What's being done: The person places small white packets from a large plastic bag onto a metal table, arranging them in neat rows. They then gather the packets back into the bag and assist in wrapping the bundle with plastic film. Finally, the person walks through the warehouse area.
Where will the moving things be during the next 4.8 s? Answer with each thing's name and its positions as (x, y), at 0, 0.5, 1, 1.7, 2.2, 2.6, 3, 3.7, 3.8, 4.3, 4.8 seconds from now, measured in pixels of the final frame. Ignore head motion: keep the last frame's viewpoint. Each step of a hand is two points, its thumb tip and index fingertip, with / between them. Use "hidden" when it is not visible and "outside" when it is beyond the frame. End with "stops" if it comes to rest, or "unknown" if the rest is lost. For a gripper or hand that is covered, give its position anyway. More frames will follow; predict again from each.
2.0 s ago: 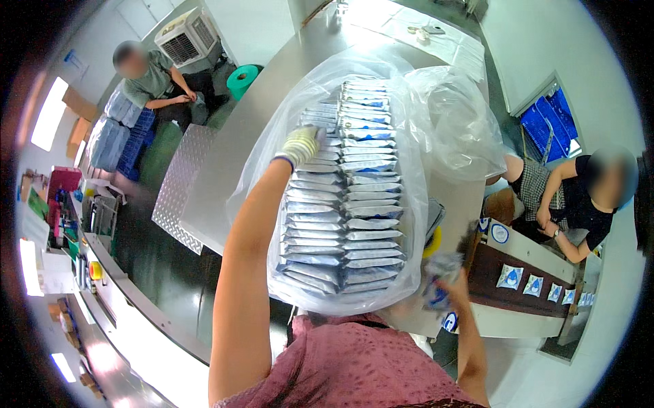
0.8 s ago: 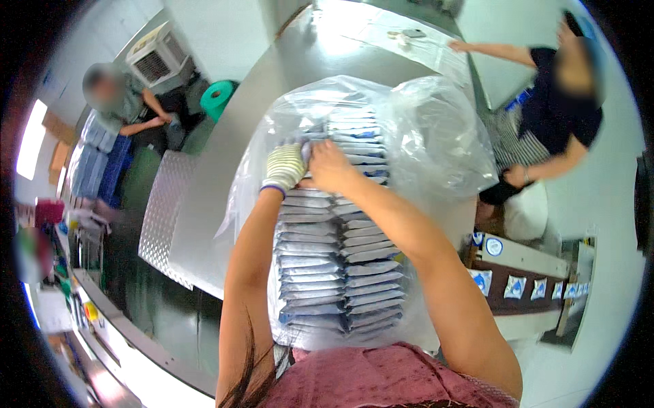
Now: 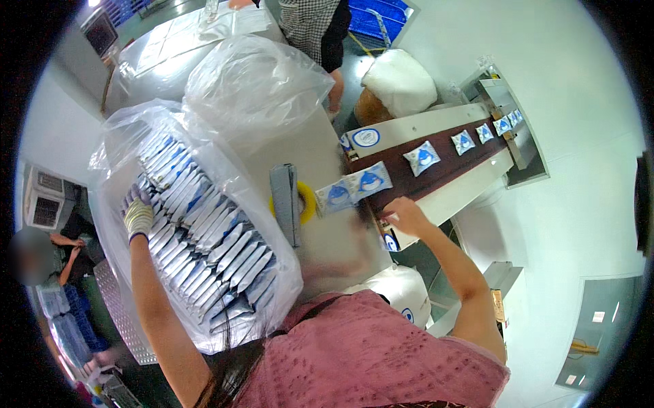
large clear plastic bag of packets: (194, 226) (194, 226) (194, 226) (194, 226) (194, 226) (194, 226) (194, 226) (180, 224) (195, 218) (196, 242) (188, 234)
stack of white and blue packets: (463, 142) (442, 146) (397, 175) (325, 264) (210, 166) (121, 174) (131, 180) stops
left hand: (144, 195)/(133, 186) (142, 205)/(132, 194) (142, 205)/(131, 195) (151, 193)/(137, 185) (143, 174)/(145, 178) (137, 182)/(138, 178) (126, 201)/(124, 201) (115, 218)/(90, 213) (156, 264)/(121, 247) (156, 343)/(139, 333) (290, 311)/(262, 276)
right hand: (387, 220)/(388, 213) (435, 154)/(434, 150) (402, 181)/(398, 168) (336, 269)/(327, 243) (234, 185)/(217, 152) (134, 183)/(124, 150) (142, 187)/(127, 161) (156, 180)/(139, 145) (208, 171)/(209, 118) (281, 228)/(268, 208) (342, 243)/(332, 226)

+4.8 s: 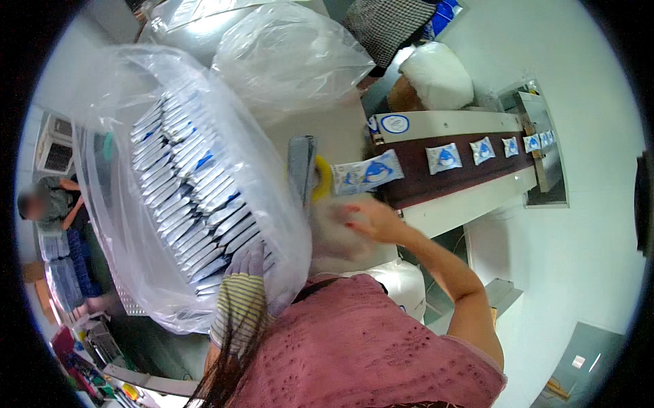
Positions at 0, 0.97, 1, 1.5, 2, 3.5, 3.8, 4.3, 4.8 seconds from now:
large clear plastic bag of packets: (194, 189) (191, 195) (192, 192) (205, 200) (198, 212) (202, 185) (204, 191) stops
stack of white and blue packets: (378, 170) (347, 205) (341, 211) (366, 194) (251, 277) (272, 287) stops
stack of white and blue packets: hidden hidden hidden hidden hidden (471, 157) (447, 164) (355, 180) (356, 222)
left hand: (284, 287)/(261, 245) (270, 285)/(251, 250) (272, 288)/(254, 254) (299, 311)/(298, 299) (295, 330)/(311, 312) (267, 273)/(258, 250) (266, 272)/(255, 251) (261, 272)/(258, 250) (268, 282)/(256, 255)
right hand: (352, 227)/(346, 207) (356, 220)/(351, 193) (354, 225)/(351, 192) (377, 213)/(380, 181) (283, 280)/(249, 252) (444, 170)/(442, 165) (446, 157)/(448, 149) (364, 190)/(353, 179) (349, 238)/(355, 214)

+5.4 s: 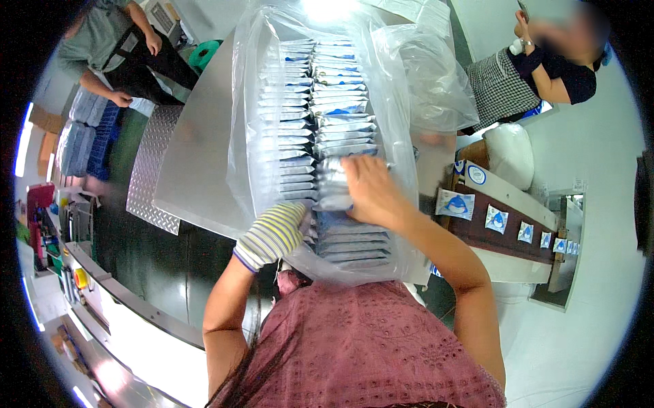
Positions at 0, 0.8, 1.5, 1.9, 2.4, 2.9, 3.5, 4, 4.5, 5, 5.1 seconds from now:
stack of white and blue packets: (339, 184) (363, 194) (352, 203) stops
stack of white and blue packets: hidden hidden (536, 231) (520, 221) (495, 221) (429, 212) (463, 164) (332, 144) (358, 146) (346, 157) (346, 157)
left hand: (306, 220)/(306, 211) (356, 183)/(347, 159) (353, 187)/(349, 165) (349, 187)/(349, 165) (354, 188)/(352, 164) (353, 187)/(346, 164) (320, 160)/(335, 158) (294, 128)/(299, 119) (346, 127)/(334, 116) (339, 129)/(330, 118) (338, 128)/(329, 117)
right hand: (353, 204)/(346, 162) (375, 213)/(385, 165) (476, 229)/(477, 229) (511, 225)/(512, 223) (488, 227)/(489, 212) (420, 221)/(414, 207) (447, 181)/(468, 141) (337, 160)/(337, 121) (370, 154)/(379, 122) (431, 237)/(434, 227) (454, 233)/(457, 227)

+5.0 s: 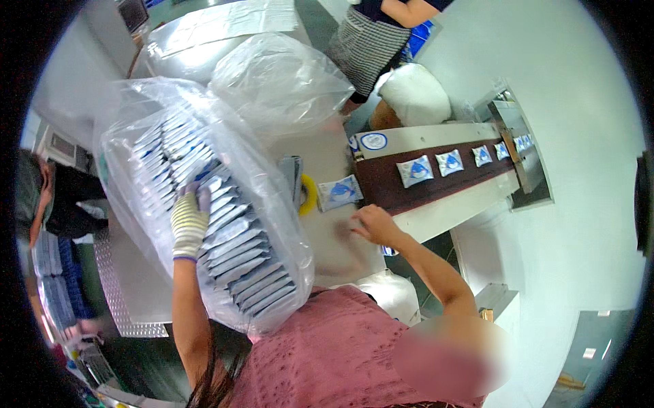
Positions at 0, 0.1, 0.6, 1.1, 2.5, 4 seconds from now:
stack of white and blue packets: (481, 155) (481, 155) (460, 155) (419, 170) (149, 164) (196, 177)
left hand: (204, 192)/(196, 185) (204, 191)/(196, 185) (195, 197)/(192, 188) (197, 196)/(193, 187) (169, 194)/(168, 185) (183, 156)/(177, 150)
right hand: (356, 229)/(355, 218) (382, 211)/(382, 203) (450, 166)/(451, 162) (422, 181)/(417, 168) (191, 172)/(167, 127) (417, 180)/(420, 168)

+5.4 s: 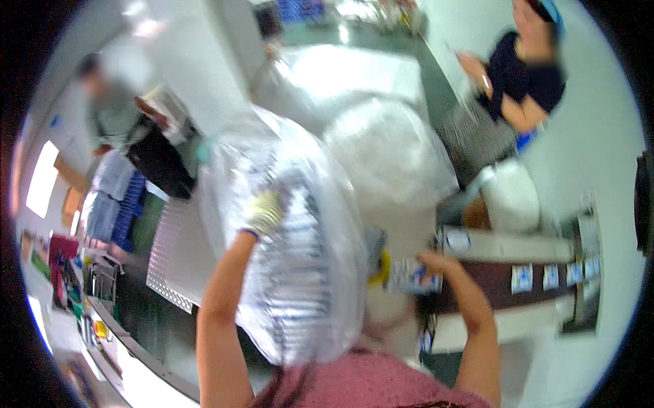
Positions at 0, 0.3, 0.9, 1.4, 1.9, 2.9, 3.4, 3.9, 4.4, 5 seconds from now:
large clear plastic bag of packets: (284, 235) (268, 242) (286, 233) stops
stack of white and blue packets: (415, 276) (401, 293) (388, 214) (284, 173) (289, 181) stops
stack of white and blue packets: hidden hidden hidden hidden hidden (525, 277) (495, 283) (412, 276) (379, 243) (308, 175)
left hand: (286, 200)/(282, 194) (272, 138)/(269, 130) (285, 181)/(291, 179) (262, 179)/(257, 169) (290, 170)/(282, 165) (279, 163)/(280, 154) (275, 164)/(278, 155) (277, 165)/(277, 156) (286, 166)/(284, 157) (281, 144)/(288, 145)
right hand: (425, 284)/(421, 264) (401, 304)/(406, 278) (385, 247)/(383, 216) (294, 188)/(289, 157) (243, 98)/(243, 60) (477, 300)/(478, 296) (497, 271)/(499, 268) (426, 289)/(421, 269) (386, 326)/(394, 302) (328, 208)/(321, 155)

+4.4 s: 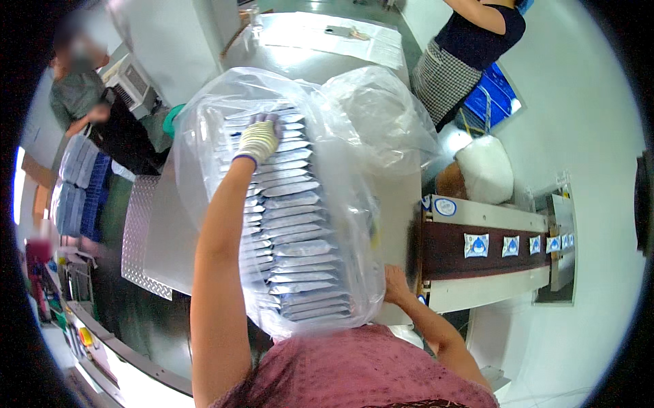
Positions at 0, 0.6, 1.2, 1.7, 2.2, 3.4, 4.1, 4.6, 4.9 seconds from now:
large clear plastic bag of packets: (281, 202) (281, 202) (272, 176) (280, 186) (279, 170) (278, 188) (279, 198) (272, 211) (270, 212)
stack of white and blue packets: (384, 209) (322, 132) (267, 102) (284, 103) (291, 104) (281, 101) stops
stack of white and blue packets: hidden hidden hidden hidden hidden (465, 243) (402, 241) (387, 302) (442, 238)
left hand: (277, 126)/(275, 116) (270, 104)/(275, 105) (264, 84)/(261, 76) (269, 101)/(269, 94) (284, 96)/(277, 89) (247, 273)/(241, 269) (251, 285)/(252, 281) (246, 319)/(245, 291) (233, 303)/(236, 296)
right hand: (380, 293)/(387, 268) (338, 170)/(328, 113) (281, 119)/(277, 88) (301, 104)/(324, 74) (321, 64)/(330, 59) (473, 260)/(477, 251) (411, 246)/(408, 225) (376, 289)/(386, 271) (404, 257)/(403, 233)

